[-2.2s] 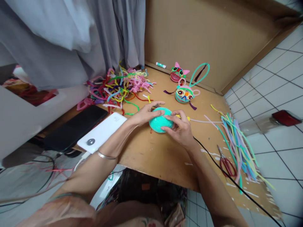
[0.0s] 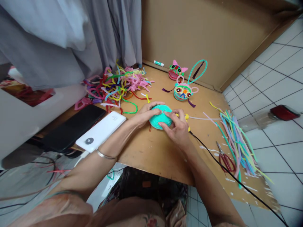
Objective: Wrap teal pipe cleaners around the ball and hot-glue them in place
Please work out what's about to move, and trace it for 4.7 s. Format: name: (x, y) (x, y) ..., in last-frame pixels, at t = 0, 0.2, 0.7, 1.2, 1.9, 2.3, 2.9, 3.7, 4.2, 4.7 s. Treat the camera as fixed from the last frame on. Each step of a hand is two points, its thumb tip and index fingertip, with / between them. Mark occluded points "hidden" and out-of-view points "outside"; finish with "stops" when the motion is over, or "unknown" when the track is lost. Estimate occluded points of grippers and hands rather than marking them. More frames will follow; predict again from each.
yellow hot glue gun: (183, 117) (183, 117) (183, 117) (183, 116) (200, 104) (190, 105) (189, 105) (185, 106) stops
left hand: (162, 112)/(164, 105) (165, 112)/(165, 104) (163, 113)/(161, 103) (165, 115)/(159, 103) (162, 112)/(156, 100) (161, 113)/(158, 101) stops
right hand: (160, 122)/(163, 114) (160, 122)/(163, 114) (168, 117)/(171, 114) (176, 118)/(186, 121) (194, 110)/(205, 108) (186, 112)/(194, 108) (187, 112)/(193, 109) (183, 113)/(189, 110) stops

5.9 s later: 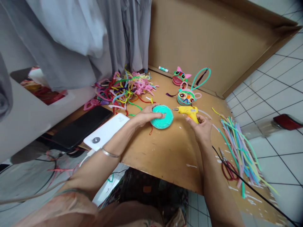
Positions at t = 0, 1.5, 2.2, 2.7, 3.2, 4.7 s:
yellow hot glue gun: (189, 112) (194, 124) stops
left hand: (165, 116)/(163, 105) (167, 118)/(166, 107) (167, 118)/(167, 107) (167, 118)/(166, 108) (167, 115)/(166, 108) (165, 107)/(163, 107)
right hand: (186, 117)/(189, 117) (173, 120)/(166, 116) (168, 117)/(168, 117) (168, 117)/(169, 116) (168, 117)/(169, 116) (166, 113)/(171, 107)

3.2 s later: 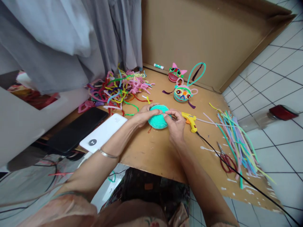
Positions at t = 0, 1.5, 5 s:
left hand: (163, 113)/(162, 105) (161, 105)/(159, 105) (161, 112)/(160, 104)
right hand: (164, 115)/(166, 114) (162, 111)/(167, 105) (173, 108)/(174, 110)

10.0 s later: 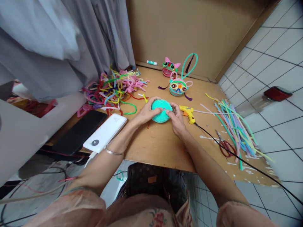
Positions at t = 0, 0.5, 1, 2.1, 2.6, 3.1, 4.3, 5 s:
yellow hot glue gun: (188, 113) (188, 113) (188, 113) (188, 113) (188, 113) (188, 113) (189, 104) (183, 101)
left hand: (161, 110)/(160, 101) (161, 108)/(157, 102) (160, 108)/(159, 103) (161, 108)/(157, 102) (162, 108)/(157, 102) (162, 108)/(157, 102) (160, 107)/(154, 98) (159, 107)/(155, 98)
right hand: (165, 110)/(169, 105) (164, 110)/(165, 103) (164, 110)/(165, 104) (164, 113)/(167, 101) (163, 113)/(167, 101) (164, 113)/(169, 101) (187, 109)/(193, 107) (183, 107)/(188, 101)

